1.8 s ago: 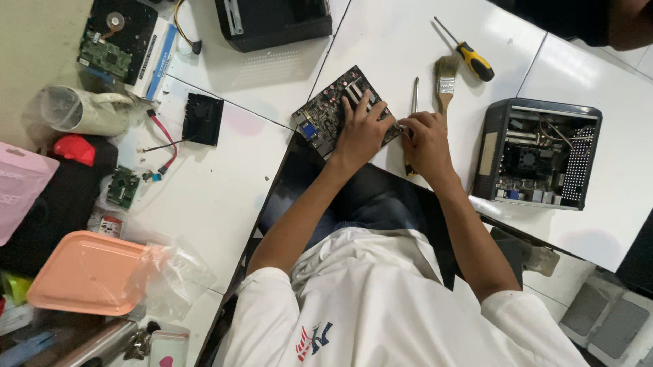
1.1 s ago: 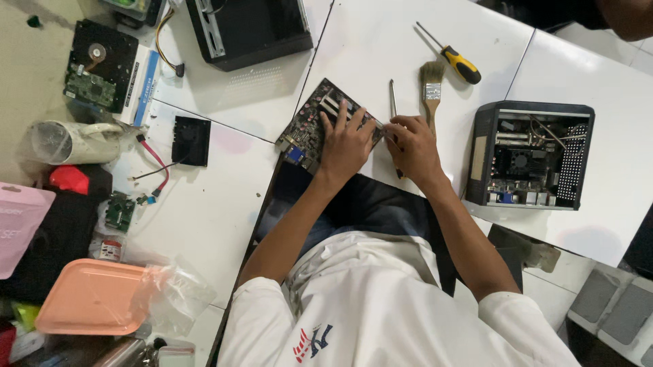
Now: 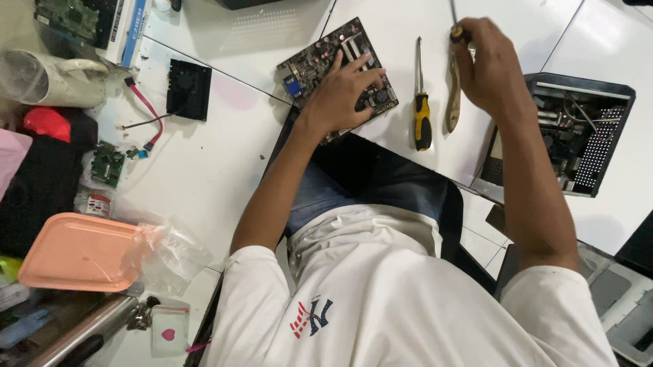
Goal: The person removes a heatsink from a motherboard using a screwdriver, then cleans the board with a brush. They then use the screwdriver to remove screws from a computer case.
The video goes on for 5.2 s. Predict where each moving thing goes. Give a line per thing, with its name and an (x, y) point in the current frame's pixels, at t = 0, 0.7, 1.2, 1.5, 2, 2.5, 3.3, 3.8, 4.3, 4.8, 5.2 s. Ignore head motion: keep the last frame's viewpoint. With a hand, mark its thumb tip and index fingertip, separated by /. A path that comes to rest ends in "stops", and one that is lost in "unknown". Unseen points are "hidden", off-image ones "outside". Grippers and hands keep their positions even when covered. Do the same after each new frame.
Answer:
yellow and black screwdriver: (457, 29) (426, 109) (421, 110) (419, 105) (418, 108) (417, 103) (437, 90) (426, 87) stops
left hand: (372, 109)/(382, 88) (376, 102)/(387, 86) (374, 103)/(387, 87) (374, 103)/(385, 88) (374, 104)/(386, 86) (376, 104)/(389, 78) (375, 101)/(373, 102) (381, 95)/(377, 105) (386, 99)/(385, 101) (390, 101)/(383, 111) (351, 140)/(350, 58)
right hand: (458, 41)/(458, 32) (424, 118)/(413, 103) (423, 115)/(413, 106) (421, 109)/(419, 102) (421, 106)/(418, 109) (417, 100)/(424, 110) (439, 100)/(440, 83) (426, 100)/(427, 84) stops

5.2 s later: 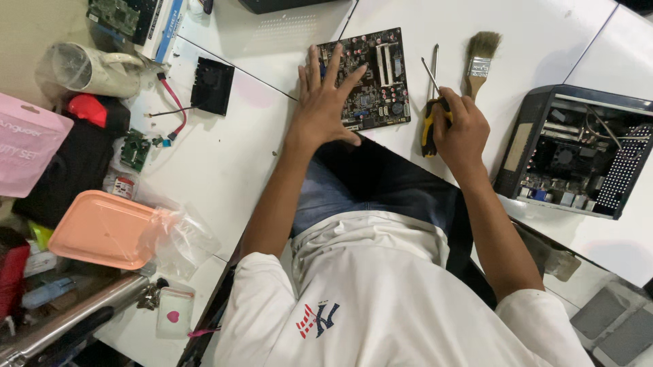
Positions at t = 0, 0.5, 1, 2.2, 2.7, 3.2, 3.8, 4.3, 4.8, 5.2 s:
black motherboard: (360, 82) (362, 80) (369, 105) (401, 28) (383, 2) (385, 3) (404, 37) (400, 56) (390, 60) (391, 71)
yellow and black screwdriver: (440, 94) (439, 95) (441, 95) (445, 93) (441, 96) (440, 96) (439, 96) (442, 102) (460, 100) (464, 98)
left hand: (360, 143)/(363, 64) (341, 119)/(346, 61) (362, 166)/(359, 102) (357, 16)/(367, 35) outside/(352, 7) (341, 0)/(356, 8) (378, 50)/(372, 33) (378, 89)/(370, 61) (360, 79)/(348, 58) (366, 94)/(341, 69)
right hand: (439, 106)/(442, 89) (438, 106)/(442, 90) (437, 108)/(443, 89) (438, 106)/(448, 89) (436, 106)/(445, 90) (437, 105)/(444, 90) (431, 107)/(442, 89) (437, 108)/(458, 86) (449, 107)/(468, 94) (456, 105)/(468, 94)

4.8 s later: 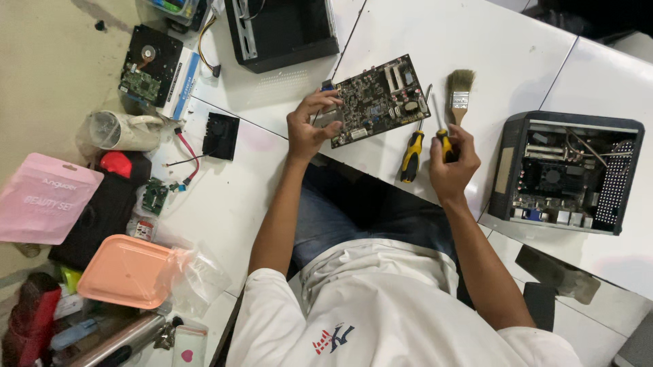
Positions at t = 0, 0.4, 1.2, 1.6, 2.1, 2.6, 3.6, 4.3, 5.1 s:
black motherboard: (373, 101) (375, 110) (381, 89) (381, 89) (381, 89) (381, 89) (381, 89) (381, 89) (369, 71)
yellow and black screwdriver: (442, 131) (444, 129) (438, 131) (437, 130) (434, 132) (433, 132) (430, 130) (434, 131) (399, 85)
black heatsink with fan: (220, 136) (220, 136) (220, 136) (211, 128) (151, 130) (208, 129) (201, 127) stops
empty black computer case: (283, 26) (283, 26) (283, 26) (283, 26) (283, 26) (283, 26) (283, 26) (295, 51) (256, 88)
left hand: (346, 120)/(334, 103) (353, 132)/(329, 113) (252, 118)/(228, 106) (220, 127)/(201, 114) (132, 133)/(118, 121) (219, 129)/(193, 117) (264, 100)/(253, 82) (331, 58)/(311, 47) (227, 73)/(241, 75)
right hand: (433, 137)/(448, 125) (438, 135)/(448, 125) (434, 139)/(440, 130) (433, 139)/(439, 129) (431, 139)/(438, 130) (431, 140)/(437, 130) (428, 139)/(434, 130) (429, 138)/(434, 132) (363, 111)/(383, 92)

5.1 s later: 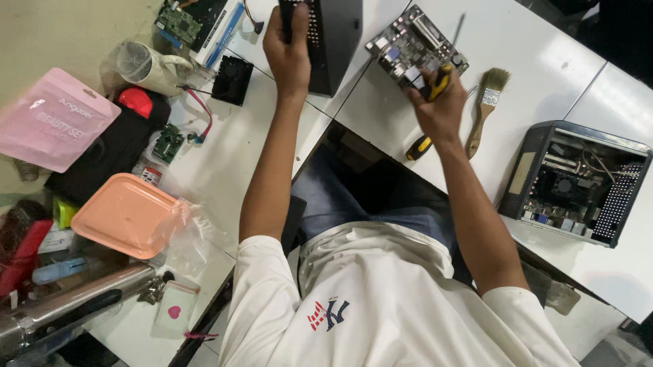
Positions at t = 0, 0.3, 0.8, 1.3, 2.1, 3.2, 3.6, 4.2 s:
black motherboard: (416, 53) (516, 38) (581, 148) (572, 157) stops
yellow and black screwdriver: (446, 69) (555, 77) (594, 184) (590, 161) (363, 79) (418, 94) (453, 97) (471, 95)
empty black computer case: (324, 36) (342, 56) (352, 62) (344, 60) (344, 59) (371, 39) (361, 58) (351, 52)
left hand: (298, 15)/(305, 23) (275, 47)/(304, 36) (301, 54)/(322, 49) (321, 61)/(285, 33) (321, 63)/(296, 31) (349, 95)/(297, 39) (350, 97)/(351, 104) (347, 93)/(339, 98)
right hand: (404, 90)/(429, 75) (491, 93)/(522, 73) (550, 185)/(579, 177) (546, 161)/(568, 162) (352, 91)/(363, 71) (415, 77)/(427, 71) (450, 81)/(449, 66) (481, 83)/(488, 76)

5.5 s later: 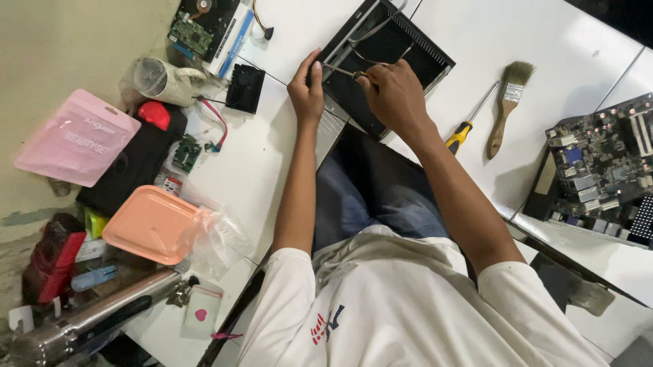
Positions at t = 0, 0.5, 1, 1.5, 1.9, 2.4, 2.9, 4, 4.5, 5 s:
yellow and black screwdriver: (359, 76) (363, 87) (367, 85) (372, 71) (372, 72) (370, 72) (370, 70) (370, 70) (365, 73) (363, 75)
empty black computer case: (385, 65) (383, 63) (394, 61) (397, 54) (395, 53) stops
left hand: (316, 64)/(320, 51) (315, 59)/(320, 47) (327, 45)/(330, 36) (329, 36)/(333, 25) (325, 36)/(331, 26) (325, 36)/(331, 26) (326, 34)/(332, 25) (326, 33)/(332, 24) (320, 36)/(330, 23) (319, 36)/(329, 21)
right hand: (357, 77)/(372, 91) (357, 89)/(371, 90) (361, 85)/(377, 94) (370, 75)/(380, 75) (369, 77)/(378, 74) (367, 77)/(376, 74) (368, 76)/(377, 71) (368, 76)/(378, 79) (368, 70)/(361, 78) (358, 87)/(362, 76)

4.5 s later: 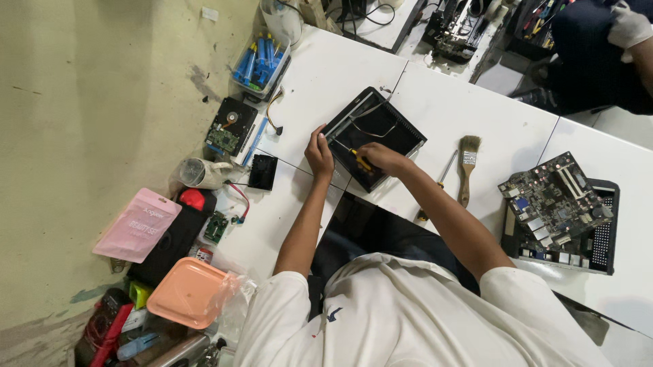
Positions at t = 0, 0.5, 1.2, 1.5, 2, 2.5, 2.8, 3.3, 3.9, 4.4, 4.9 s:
right hand: (357, 152)/(353, 157) (351, 164)/(353, 156) (352, 160)/(354, 162) (352, 158)/(354, 158) (357, 161)/(354, 153) (351, 160)/(354, 151) (349, 159)/(355, 154) (356, 160)/(356, 151) (351, 161)/(357, 154) (354, 158)/(362, 154) (354, 154)/(355, 151)

